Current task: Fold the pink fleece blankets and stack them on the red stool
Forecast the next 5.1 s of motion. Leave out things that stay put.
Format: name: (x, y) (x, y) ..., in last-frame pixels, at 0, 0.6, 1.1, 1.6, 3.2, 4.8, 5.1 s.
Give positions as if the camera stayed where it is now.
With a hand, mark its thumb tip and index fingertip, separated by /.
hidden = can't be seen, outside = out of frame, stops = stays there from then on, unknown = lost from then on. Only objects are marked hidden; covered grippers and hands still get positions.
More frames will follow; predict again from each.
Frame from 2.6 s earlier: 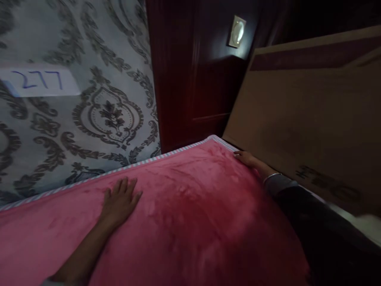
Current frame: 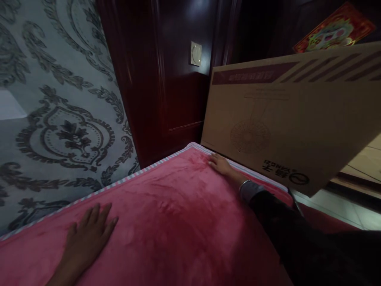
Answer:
pink fleece blanket: (131, 250) (126, 253) (131, 258) (138, 259) outside outside outside
left hand: (110, 222)/(112, 208) (109, 224)/(109, 209) (110, 224)/(109, 207) (113, 222)/(112, 207) (183, 258)/(175, 228) (65, 279)/(69, 252) (139, 230)/(138, 212)
right hand: (209, 163)/(208, 157) (189, 164)/(188, 158) (140, 213)/(133, 200) (206, 158)/(205, 156) (196, 232)/(189, 211) (185, 203)/(182, 190) (179, 213)/(175, 199)

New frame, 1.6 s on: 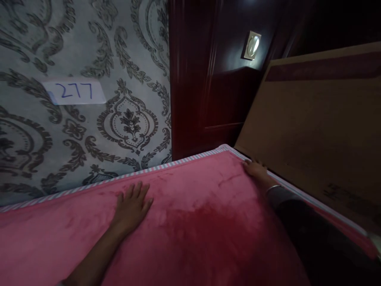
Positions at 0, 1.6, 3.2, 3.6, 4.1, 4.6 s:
pink fleece blanket: (164, 238) (141, 275) outside (147, 284) (146, 269) (148, 265)
left hand: (148, 199)/(147, 186) (210, 256)/(203, 224) (115, 231)/(118, 211) (169, 213)/(168, 196) unknown
right hand: (240, 161)/(239, 160) (224, 235)/(218, 212) (216, 202)/(212, 188) (206, 210)/(202, 195) (208, 213)/(205, 195) (205, 207)/(202, 193)

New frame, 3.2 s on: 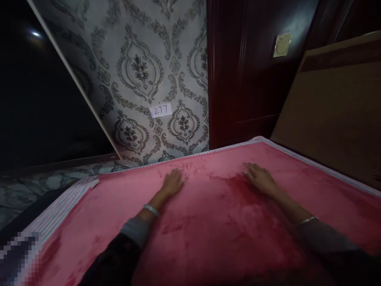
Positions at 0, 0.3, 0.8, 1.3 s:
pink fleece blanket: (199, 214) (201, 211) (198, 209) (199, 205)
left hand: (183, 180)/(182, 172) (212, 176)/(210, 169) unknown
right hand: (246, 172)/(243, 165) (238, 178)/(236, 171) (240, 181)/(237, 172) (237, 177)/(235, 169)

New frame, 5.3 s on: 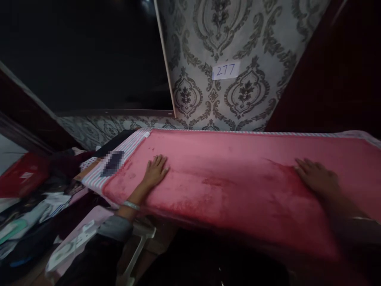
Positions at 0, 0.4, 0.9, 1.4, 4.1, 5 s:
pink fleece blanket: (238, 179) (232, 175) (224, 174) (238, 167) (243, 163) (236, 168)
right hand: (296, 163)/(296, 158) (206, 182)/(205, 169) (354, 206)/(350, 191) (274, 177)/(273, 163) outside outside

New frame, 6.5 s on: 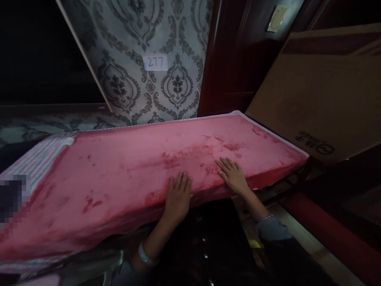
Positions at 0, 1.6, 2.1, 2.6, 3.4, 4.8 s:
pink fleece blanket: (170, 159) (179, 161) (179, 159) (184, 161) (182, 158) (176, 156)
left hand: (190, 192)/(192, 179) (48, 227)/(40, 218) (72, 204)/(58, 198) (94, 185)/(83, 177) (180, 173)/(175, 161) (143, 164)/(141, 156)

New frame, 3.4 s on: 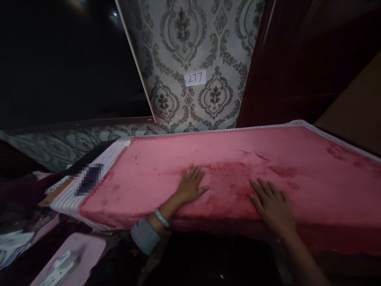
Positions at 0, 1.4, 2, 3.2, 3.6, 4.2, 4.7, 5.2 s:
pink fleece blanket: (211, 171) (205, 168) (214, 163) (218, 159) (219, 160) (215, 169) (207, 168) (205, 171)
left hand: (206, 187)/(203, 172) (173, 169)/(172, 160) (200, 176)/(201, 165) unknown
right hand: (253, 194)/(252, 182) (288, 174)/(288, 165) (335, 174)/(338, 167) (355, 162)/(357, 158) outside (267, 180)/(264, 168) (202, 182)/(202, 169) (224, 177)/(224, 165)

